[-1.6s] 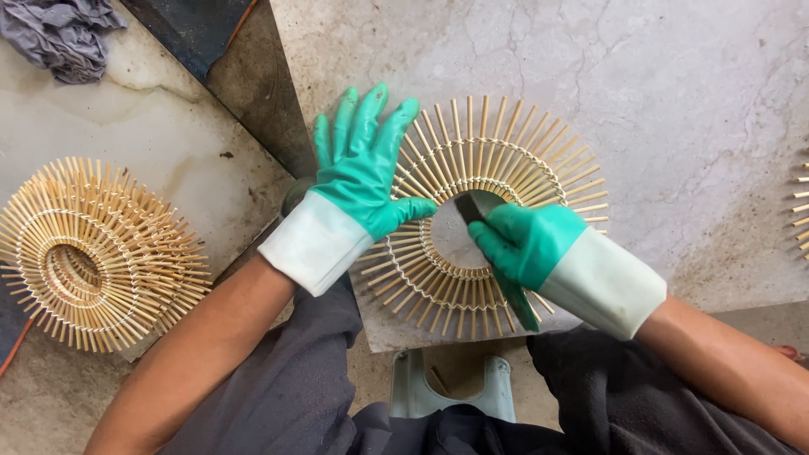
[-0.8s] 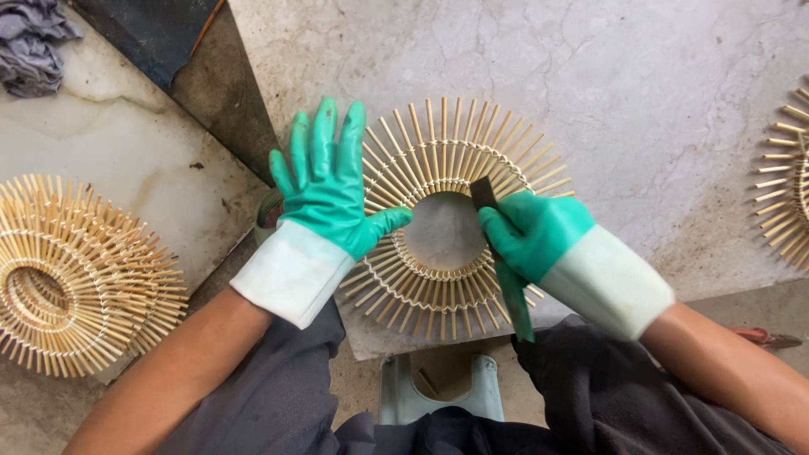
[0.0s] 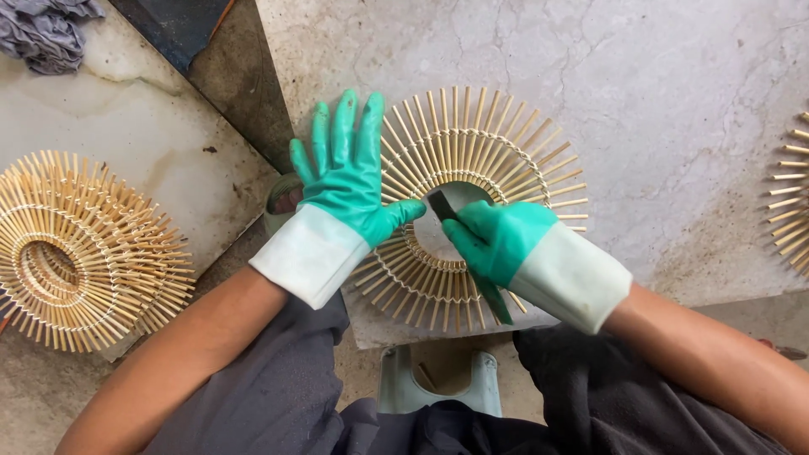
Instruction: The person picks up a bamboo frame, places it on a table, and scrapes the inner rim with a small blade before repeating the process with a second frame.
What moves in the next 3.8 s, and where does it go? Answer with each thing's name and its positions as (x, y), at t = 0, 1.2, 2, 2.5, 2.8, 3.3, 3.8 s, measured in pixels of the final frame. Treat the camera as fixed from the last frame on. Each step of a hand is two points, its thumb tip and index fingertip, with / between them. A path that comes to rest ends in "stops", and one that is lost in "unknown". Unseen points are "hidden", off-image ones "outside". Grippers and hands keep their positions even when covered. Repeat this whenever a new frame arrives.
green-handled scraper blade: (470, 257) (468, 254) (496, 269) (483, 279) (504, 262) (510, 270) (505, 274)
right hand: (446, 230)/(464, 242) (454, 223)/(468, 233) (465, 241)/(484, 253) (459, 247)/(485, 261) (482, 230)/(499, 241) (477, 244)/(493, 253) (476, 250)/(491, 254)

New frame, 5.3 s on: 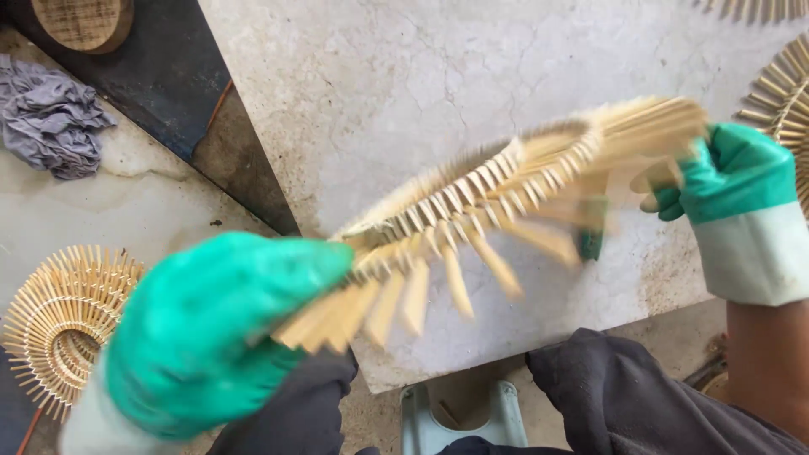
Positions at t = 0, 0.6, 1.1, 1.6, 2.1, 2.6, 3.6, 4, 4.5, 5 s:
round bamboo spoke frame: (487, 209) (430, 188) (430, 207) (427, 209) (423, 208) (428, 212) (416, 215) outside outside outside
left hand: (320, 307)/(338, 251) (365, 252)/(360, 218) (384, 202)/(373, 183) (385, 188)/(376, 183) (368, 195)/(355, 181) (384, 212)/(376, 194) (367, 199)/(360, 168) (322, 217)/(307, 184) (307, 211)/(293, 183) (288, 226)/(275, 199)
right hand: (690, 129)/(657, 148) (504, 168)/(516, 189) (457, 203)/(483, 221) (404, 183)/(430, 183) (449, 167)/(473, 191) (458, 216)/(483, 221) (473, 203)/(488, 209) outside outside outside

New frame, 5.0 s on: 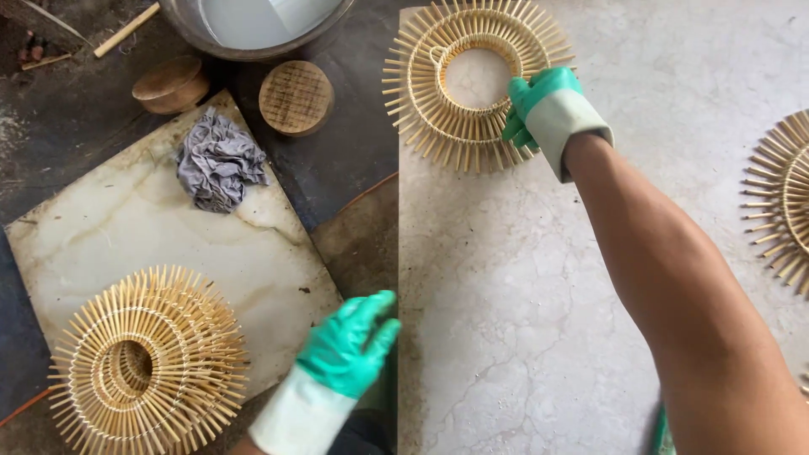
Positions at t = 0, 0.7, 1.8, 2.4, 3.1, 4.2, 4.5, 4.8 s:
round bamboo spoke frame: (478, 80) (459, 87) (459, 87) hidden hidden hidden hidden hidden
round bamboo spoke frame: (123, 369) (15, 434) (66, 355) outside outside outside outside outside
left hand: (395, 327)/(390, 299) (138, 412)/(112, 383) (138, 359)/(111, 334) outside outside outside outside outside

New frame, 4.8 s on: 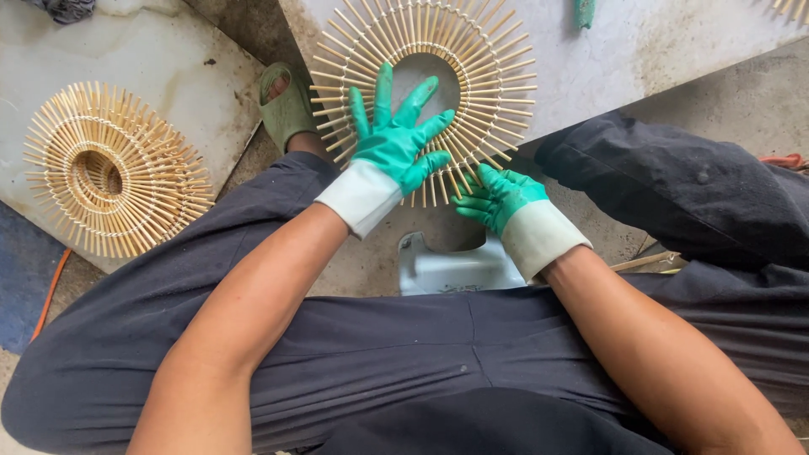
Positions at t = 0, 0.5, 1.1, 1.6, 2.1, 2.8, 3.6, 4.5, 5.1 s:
left hand: (445, 161)/(448, 121) (418, 162)/(435, 136) (431, 158)/(440, 131) (428, 158)/(442, 135) (429, 155)/(433, 133) (430, 159)/(432, 128) (431, 156)/(442, 130) (445, 155)/(450, 127) (429, 154)/(443, 132)
right hand: (487, 166)/(477, 169) (483, 166)/(475, 165) (464, 189)/(455, 189) (475, 180)/(470, 180) (482, 168)/(472, 168) (476, 171)/(468, 171) (482, 163)/(472, 159) (491, 161)/(478, 160) (488, 161)/(479, 161)

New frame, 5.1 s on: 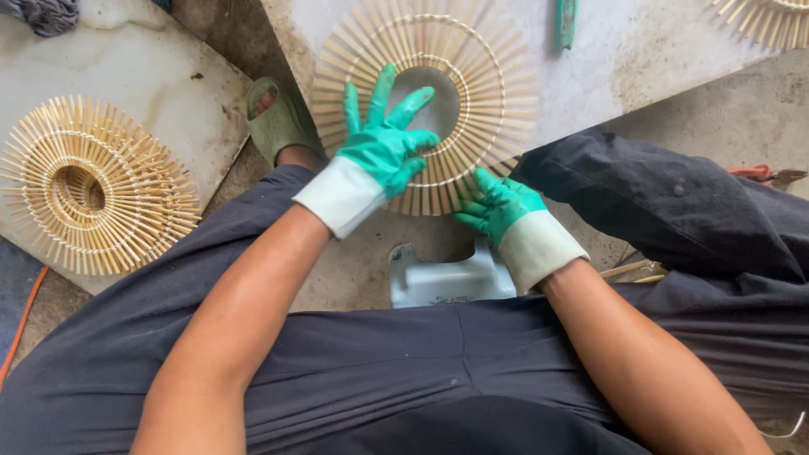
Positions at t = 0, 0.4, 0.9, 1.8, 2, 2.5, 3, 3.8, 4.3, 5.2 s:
left hand: (420, 165)/(433, 144) (435, 168)/(442, 138) (436, 170)/(440, 139) (427, 166)/(432, 143) (436, 167)/(440, 132) (422, 165)/(433, 131) (410, 167)/(421, 145) (432, 167)/(437, 130) (429, 162)/(438, 129) (415, 164)/(432, 134)

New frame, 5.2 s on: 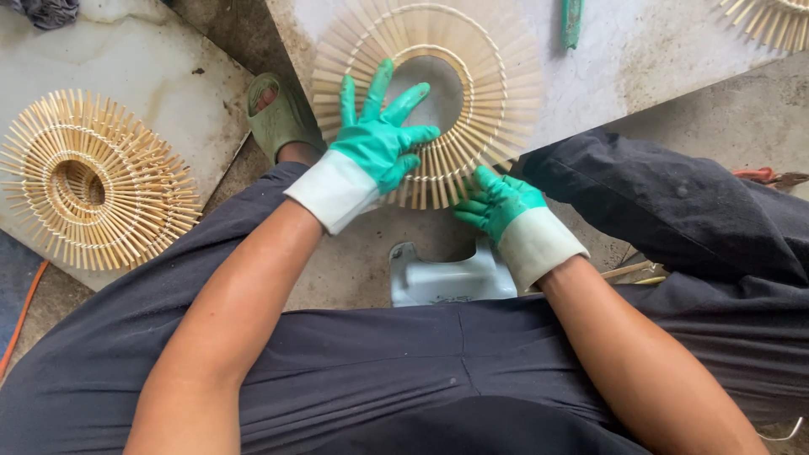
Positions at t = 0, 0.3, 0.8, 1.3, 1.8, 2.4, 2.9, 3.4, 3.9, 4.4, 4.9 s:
round bamboo spoke frame: (427, 94) (429, 96) (428, 93) (431, 92) (416, 65) (427, 45) (418, 39) (421, 44) (420, 49) stops
green-handled scraper blade: (571, 9) (571, 9) (571, 9) (571, 9) (571, 9) (571, 9) outside outside outside outside (459, 57)
left hand: (417, 165)/(435, 135) (443, 171)/(450, 135) (413, 165)/(433, 136) (451, 170)/(456, 123) (439, 132)/(432, 106) (365, 22)/outside (403, 50)/outside (401, 57)/outside (403, 58)/outside (405, 66)/outside (407, 65)/outside
right hand: (480, 171)/(470, 175) (479, 172)/(467, 174) (487, 166)/(475, 169) (485, 168)/(474, 171) (583, 126)/(569, 146) outside outside outside (444, 17)/outside outside (433, 37)/(433, 62)

